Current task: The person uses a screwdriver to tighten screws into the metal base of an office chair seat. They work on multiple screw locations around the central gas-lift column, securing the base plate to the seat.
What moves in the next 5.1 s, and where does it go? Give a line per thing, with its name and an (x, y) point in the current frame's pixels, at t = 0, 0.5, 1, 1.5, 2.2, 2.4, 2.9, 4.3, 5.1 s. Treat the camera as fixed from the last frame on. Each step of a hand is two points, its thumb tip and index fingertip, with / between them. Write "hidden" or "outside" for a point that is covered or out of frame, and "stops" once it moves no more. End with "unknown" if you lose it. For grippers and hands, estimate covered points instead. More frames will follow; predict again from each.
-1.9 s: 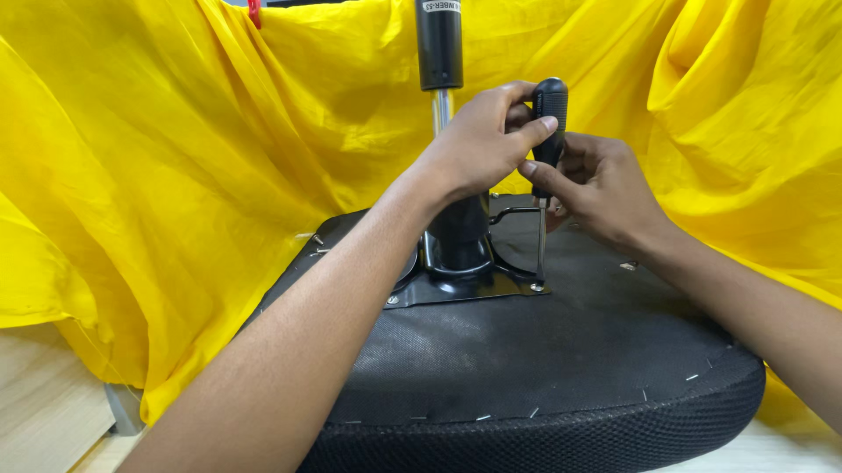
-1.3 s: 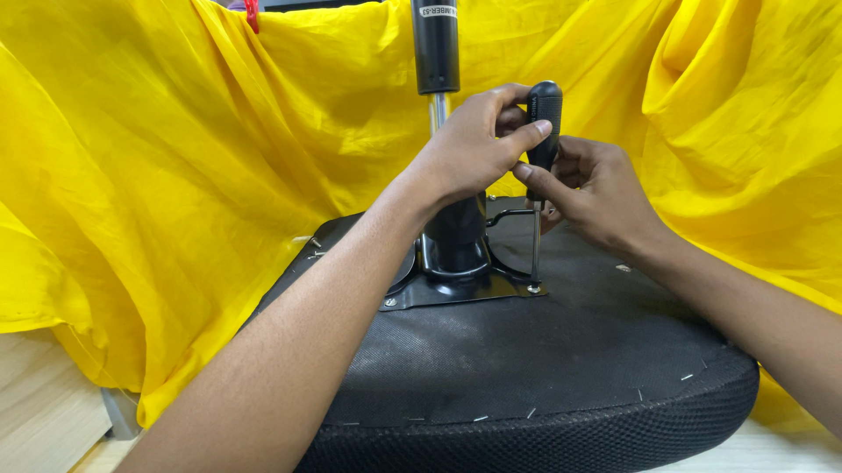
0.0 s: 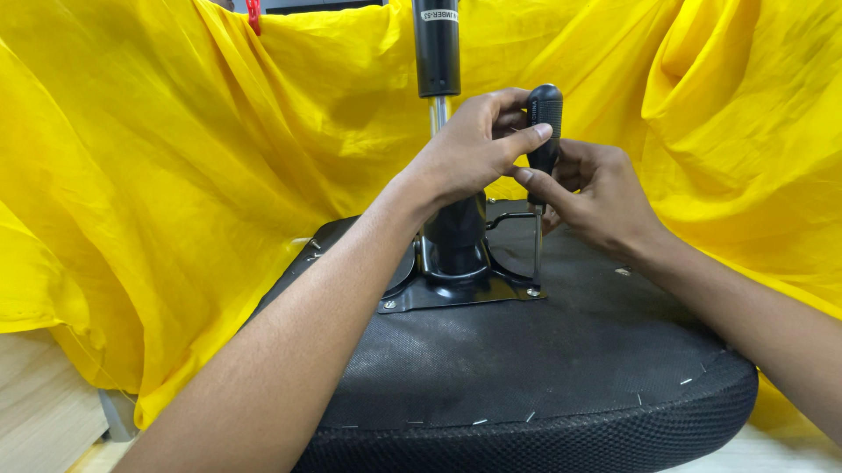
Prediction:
left hand: (548, 131)/(545, 107) (547, 132)/(542, 104) (555, 138)/(546, 105) (566, 139)/(515, 114) (575, 139)/(522, 103) (568, 96)/(558, 78) (556, 100)/(560, 78) (561, 151)/(549, 137) (572, 172)/(544, 177)
right hand: (522, 178)/(526, 179) (521, 177)/(526, 180) (525, 182)/(526, 180) (525, 191)/(531, 200) (536, 190)/(529, 205) (543, 181)/(529, 205) (542, 187)/(530, 214) (560, 179)/(539, 218) (560, 191)/(538, 184)

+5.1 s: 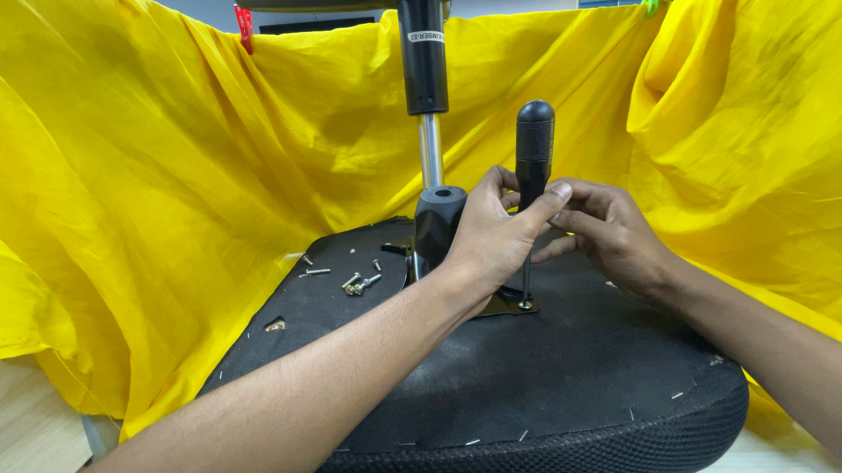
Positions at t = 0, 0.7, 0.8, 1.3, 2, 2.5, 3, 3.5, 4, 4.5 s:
left hand: (562, 189)/(536, 193) (566, 180)/(524, 167) (551, 165)/(532, 163) (557, 183)/(515, 153) (562, 165)/(517, 147) (565, 176)/(524, 158) (560, 168)/(528, 140) (542, 155)/(545, 147) (559, 179)/(530, 167) (545, 209)/(541, 205)
right hand: (551, 206)/(530, 200) (550, 207)/(532, 194) (555, 203)/(532, 192) (553, 202)/(533, 192) (541, 218)/(523, 201) (539, 223)/(524, 210) (534, 223)/(519, 220) (536, 218)/(518, 213) (535, 237)/(525, 233) (541, 232)/(522, 231)

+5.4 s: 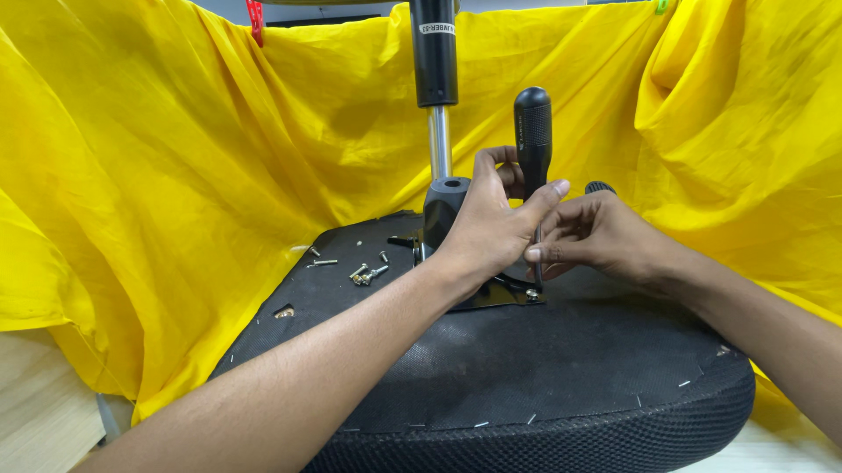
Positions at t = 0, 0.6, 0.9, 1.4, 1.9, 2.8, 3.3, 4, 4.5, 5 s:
left hand: (561, 183)/(520, 159) (524, 155)/(530, 129) (535, 165)/(531, 125) (540, 166)/(534, 126) (544, 166)/(534, 128) (583, 175)/(539, 143) (539, 168)/(552, 166) (532, 165)/(552, 182) (542, 169)/(544, 169) (543, 175)/(538, 172)
right hand: (532, 252)/(535, 258) (532, 243)/(524, 243) (529, 249)/(533, 249) (529, 250)/(532, 252) (531, 250)/(532, 250) (570, 202)/(568, 182) (556, 201)/(539, 178) (557, 209)/(535, 194) (544, 209)/(536, 187) (547, 214)/(535, 192)

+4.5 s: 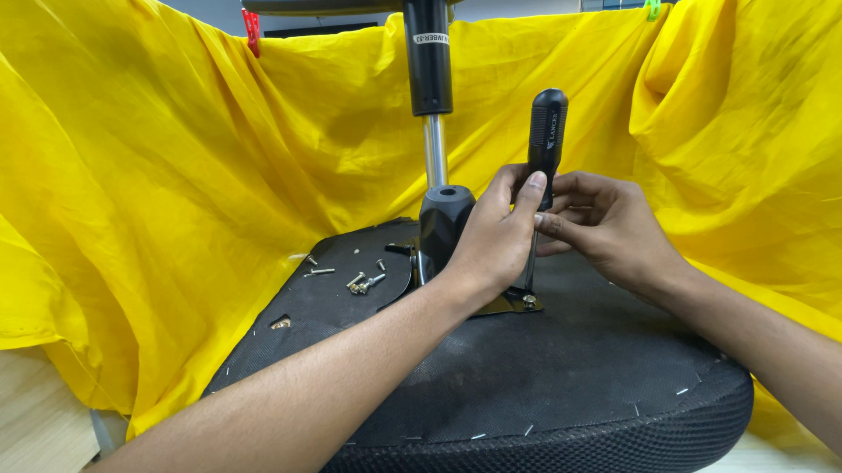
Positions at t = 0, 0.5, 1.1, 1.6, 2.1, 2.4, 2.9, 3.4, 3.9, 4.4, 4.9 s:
black-handled screwdriver: (541, 192) (539, 194) (536, 193) (537, 192) (531, 193) (529, 192) (520, 193) (529, 189) (539, 189) (549, 191) (532, 191)
left hand: (539, 176)/(541, 176) (539, 183)/(535, 180) (540, 168)/(533, 171) (544, 173)/(549, 174) (535, 168)/(537, 172) (551, 183)/(510, 181) (557, 183)/(524, 180) (544, 175)/(519, 167) (553, 185)/(517, 152) (548, 185)/(537, 162) (557, 188)/(508, 165)
right hand: (541, 216)/(533, 195) (544, 220)/(532, 199) (542, 220)/(531, 200) (541, 224)/(532, 200) (536, 230)/(526, 228) (537, 233)/(522, 229) (535, 236)/(524, 235) (532, 243)/(526, 240) (542, 238)/(526, 243) (534, 240)/(518, 249) (532, 249)/(516, 249)

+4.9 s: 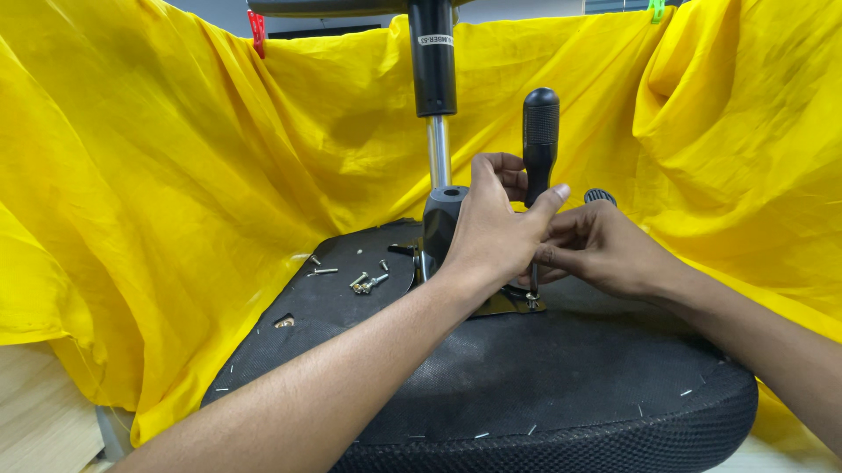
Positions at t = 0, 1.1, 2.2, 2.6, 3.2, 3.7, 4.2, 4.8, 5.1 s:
black-handled screwdriver: (537, 192) (545, 195) (547, 195) (553, 200) (546, 180) (543, 180) (544, 175) (540, 179) (536, 189)
left hand: (562, 189)/(513, 166) (573, 192)/(527, 170) (568, 181)/(558, 174) (587, 199)/(540, 170) (573, 177)/(542, 159) (567, 179)/(538, 158) (563, 175)/(538, 157) (561, 177)/(529, 150) (547, 199)/(531, 160)
right hand: (536, 250)/(520, 250) (535, 248)/(517, 266) (532, 258)/(522, 277) (535, 257)/(523, 274) (544, 306)/(538, 301) (586, 263)/(581, 259) (561, 252)/(548, 238) (536, 243)/(536, 248) (531, 254)/(520, 262)

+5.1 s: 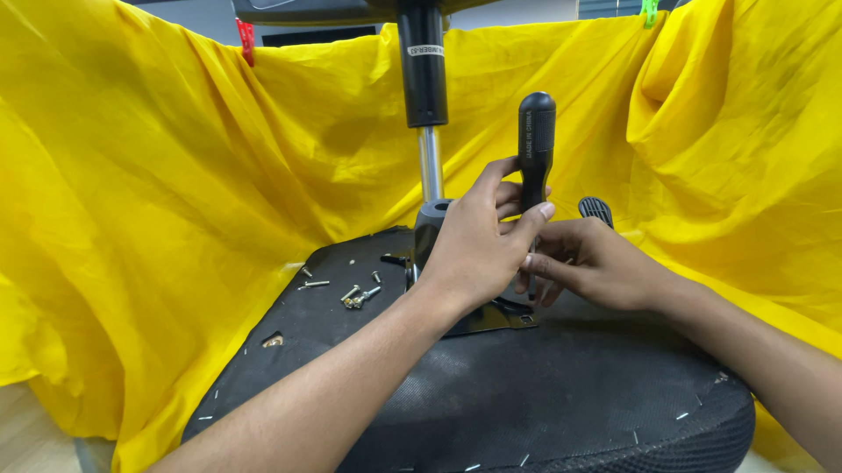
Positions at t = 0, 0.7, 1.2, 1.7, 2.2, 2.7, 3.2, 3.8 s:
black-handled screwdriver: (533, 198) (471, 242) (473, 215) (511, 197) (463, 204) (368, 213) (376, 227) (377, 228)
left hand: (544, 209)/(528, 171) (468, 290)/(507, 262) (476, 270)/(494, 261) (488, 260)/(503, 246) (455, 254)/(463, 245) (380, 244)/(394, 238) (384, 259)/(392, 250) (384, 261)/(390, 253)
right hand: (528, 263)/(518, 269) (471, 315)/(466, 321) (475, 290)/(470, 308) (508, 290)/(503, 275) (461, 291)/(447, 260) (369, 281)/(374, 243) (376, 283)/(379, 271) (372, 283)/(377, 269)

